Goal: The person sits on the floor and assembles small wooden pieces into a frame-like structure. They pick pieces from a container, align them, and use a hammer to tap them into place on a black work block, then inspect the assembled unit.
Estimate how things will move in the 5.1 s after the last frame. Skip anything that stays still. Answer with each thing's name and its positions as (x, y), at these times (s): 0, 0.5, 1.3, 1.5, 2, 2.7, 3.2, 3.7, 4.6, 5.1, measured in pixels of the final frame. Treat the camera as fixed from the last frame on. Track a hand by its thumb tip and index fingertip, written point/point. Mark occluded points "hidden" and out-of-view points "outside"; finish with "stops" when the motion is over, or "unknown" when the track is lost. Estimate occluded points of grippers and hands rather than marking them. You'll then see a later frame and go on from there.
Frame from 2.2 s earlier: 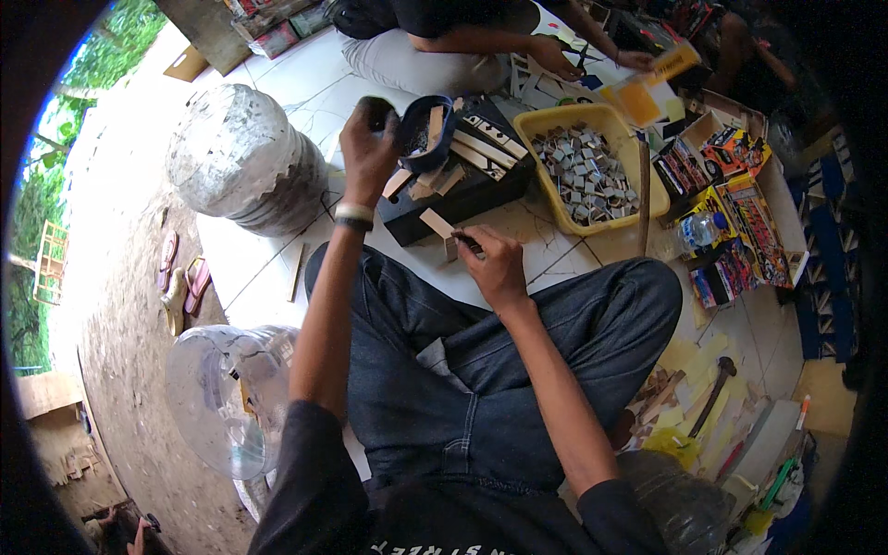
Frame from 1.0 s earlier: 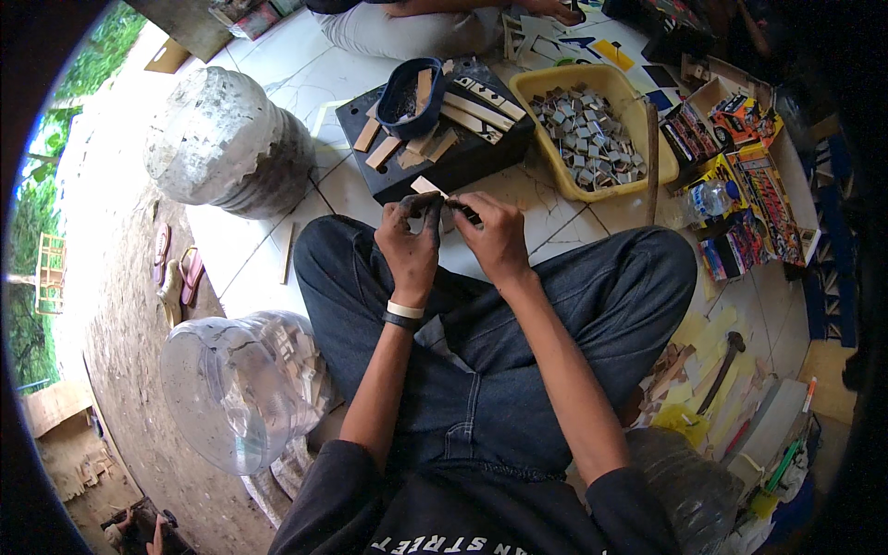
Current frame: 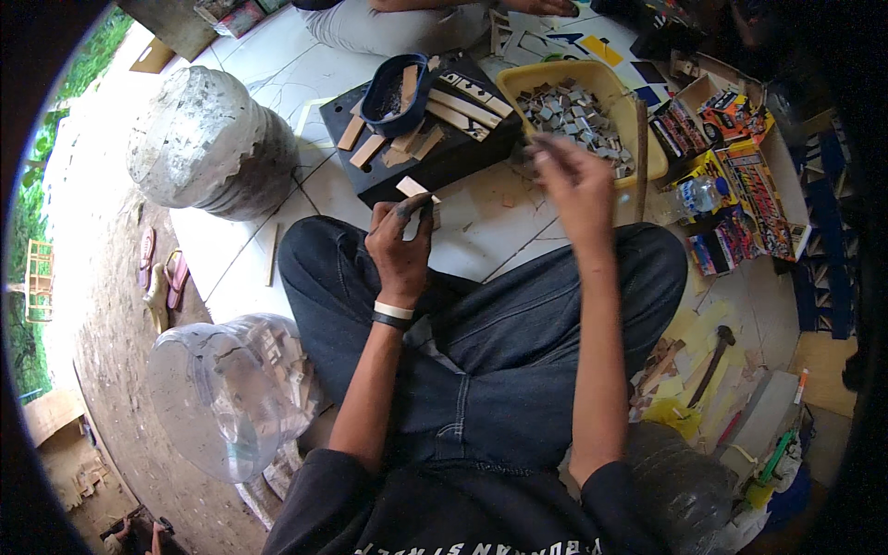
long wooden-handled hammer: (642, 164) (642, 164) (731, 231) (562, 257) (476, 262) (480, 268) (478, 267) (486, 249) (503, 244) (503, 246)
left hand: (428, 210)/(424, 196) (425, 213)/(423, 197) (432, 209)/(408, 176) (433, 209)/(409, 177) (435, 212)/(411, 182) (425, 208)/(414, 191) (429, 179)/(431, 186) stops
right hand: (542, 157)/(538, 136) (647, 162)/(639, 171) (709, 302)/(717, 242) (563, 333)/(574, 288) (499, 341)/(508, 285) (497, 339)/(503, 282) (496, 337)/(504, 282) (503, 340)/(516, 286) (502, 335)/(516, 285) (495, 333)/(504, 282)

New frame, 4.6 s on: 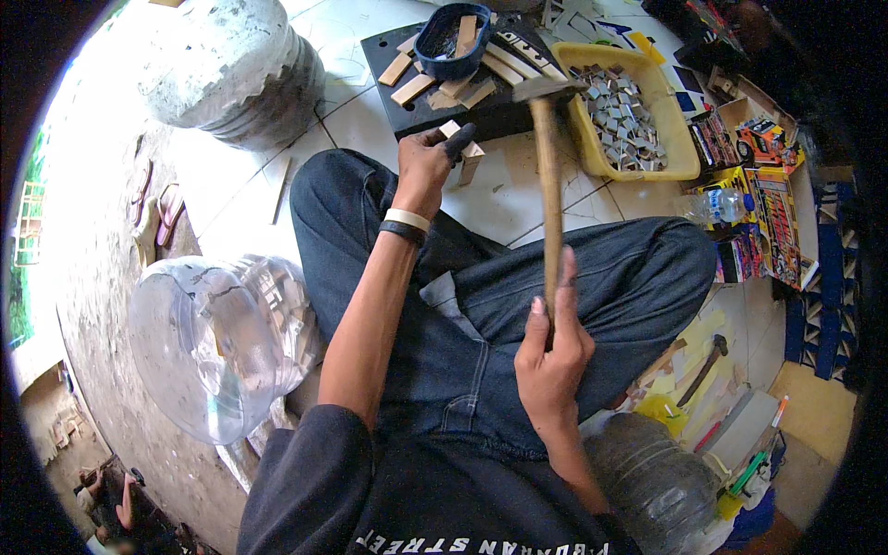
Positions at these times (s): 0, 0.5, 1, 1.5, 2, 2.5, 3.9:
long wooden-handled hammer: (552, 208) (548, 211) (512, 229) (527, 213) (510, 217) (526, 211) (534, 296)
wooden bar with end slat (frame assembly): (469, 161) (469, 162) (467, 161) (469, 161) (466, 161) (469, 160) (543, 237)
left hand: (466, 130)/(468, 138) (466, 127)/(468, 135) (465, 127)/(468, 133) (463, 130)/(468, 135) (463, 126)/(468, 129) (464, 129)/(468, 136) (501, 217)/(515, 174)
right hand: (534, 303)/(559, 253) (524, 300)/(544, 248) (521, 296)/(536, 244) (531, 285)/(550, 234) (529, 290)/(540, 234) (526, 290)/(541, 231) (530, 252)/(533, 248)

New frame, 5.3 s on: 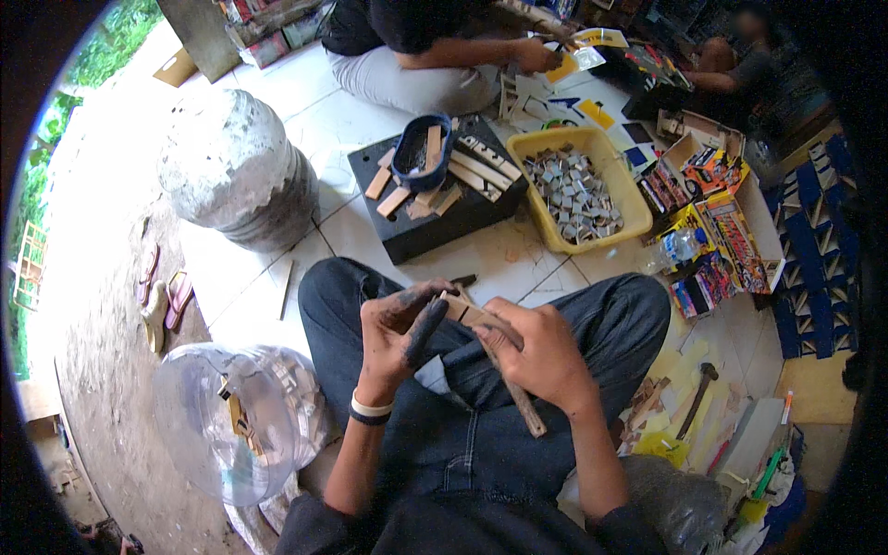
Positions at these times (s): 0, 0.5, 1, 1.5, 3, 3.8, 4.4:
long wooden-handled hammer: (499, 364) (499, 364) (499, 364) (481, 373) (457, 350) stops
wooden bar with end slat (frame assembly): (480, 318) (472, 309) (502, 251) (476, 254) (448, 263) (458, 266) (457, 264)
short pale wooden slat: hidden hidden hidden hidden (443, 203) (448, 236) (448, 240)
left hand: (442, 306)/(446, 286) (430, 293)/(435, 276) (439, 290)/(439, 270) (492, 330)/(513, 322) (445, 265)/(448, 250) stops
right hand: (481, 327)/(491, 319) (471, 321)/(477, 301) (502, 254)/(509, 241) (476, 259)/(481, 253) (469, 200)/(458, 188) (460, 252)/(465, 242) (463, 263)/(464, 251)

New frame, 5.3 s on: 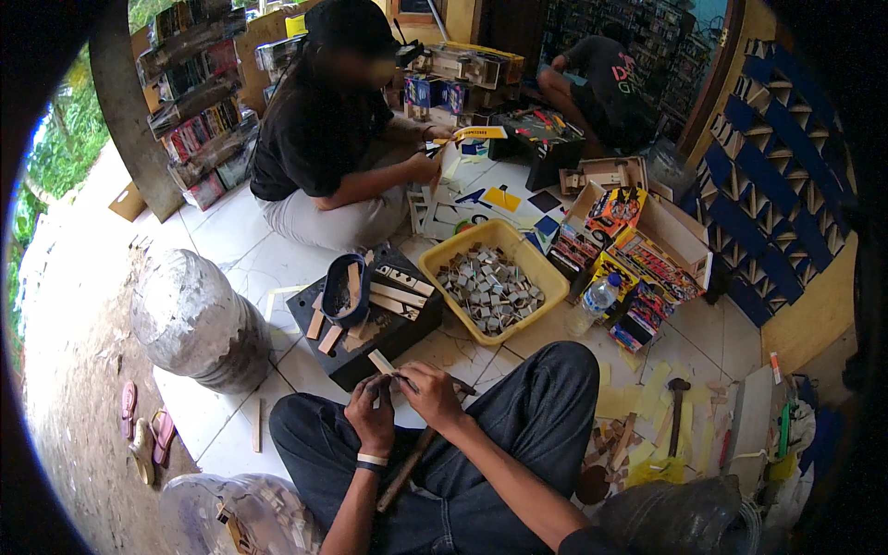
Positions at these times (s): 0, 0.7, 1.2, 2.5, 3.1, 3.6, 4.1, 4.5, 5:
left hand: (385, 384)/(384, 376) (387, 381)/(386, 374) (331, 348)/(328, 335) (316, 312)/(310, 306) (315, 365)/(315, 355) (383, 376)/(379, 365) (387, 374)/(380, 366) stops

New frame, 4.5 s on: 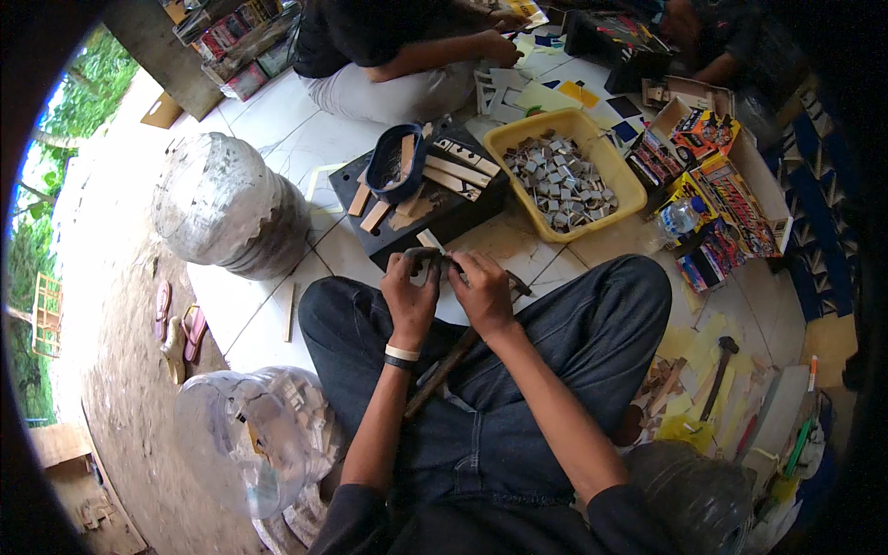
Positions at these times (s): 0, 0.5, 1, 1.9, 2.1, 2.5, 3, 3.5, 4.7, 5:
long wooden-handled hammer: (457, 352) (457, 352) (457, 352) (457, 352) (457, 352) (471, 329) (552, 271) (490, 320) stops
left hand: (435, 263)/(429, 252) (438, 268)/(436, 255) (435, 267)/(432, 254) (437, 266)/(435, 258) (438, 266)/(436, 258) (437, 265)/(436, 253) (446, 262)/(424, 242) (445, 261)/(419, 242) (438, 260)/(422, 244) (437, 240)/(433, 243)
right hand: (452, 270)/(452, 255) (450, 268)/(452, 254) (450, 268)/(450, 253) (458, 267)/(464, 251) (468, 303)/(485, 293) (469, 309)/(481, 299) (537, 380)/(519, 355) (522, 413)/(527, 364) (516, 406)/(520, 358) (519, 407)/(521, 360)

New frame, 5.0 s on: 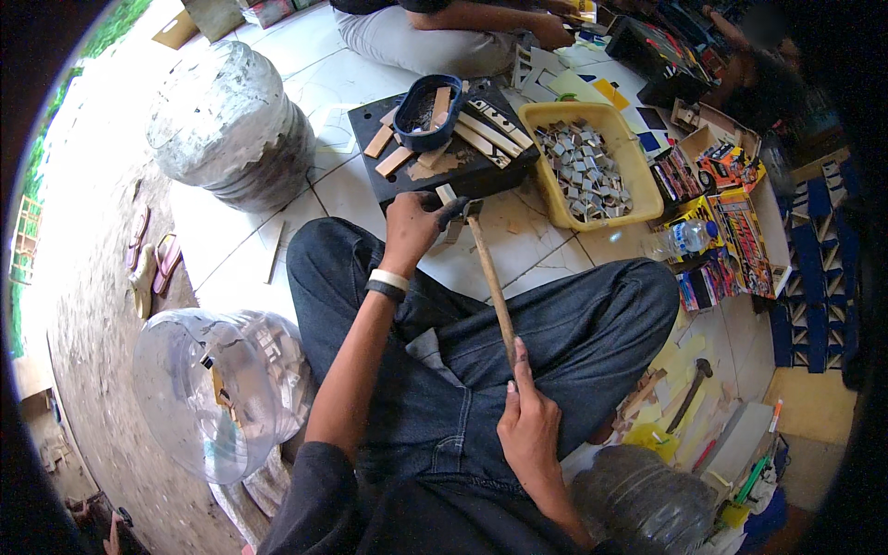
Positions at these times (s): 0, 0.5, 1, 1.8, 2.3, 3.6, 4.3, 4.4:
long wooden-handled hammer: (494, 289) (498, 288) (498, 276) (499, 282) (509, 279) (529, 323) stops
wooden bar with end slat (frame assembly): (454, 229) (454, 227) (453, 225) (455, 226) (454, 226) (485, 264) stops
short pale wooden slat: (448, 198) (447, 195) (448, 193) (448, 191) (447, 193) (431, 218) stops
left hand: (451, 200)/(445, 203) (446, 202)/(457, 193) (439, 199)/(452, 194) (447, 187)/(459, 188) (451, 190)/(459, 189) (414, 210)/(441, 207) (420, 209)/(444, 206) (423, 209)/(444, 207)
right hand: (510, 388)/(521, 341) (512, 386)/(527, 338) (515, 380)/(526, 333) (516, 378)/(526, 331) (520, 370)/(532, 325) (547, 279)/(534, 267) stops

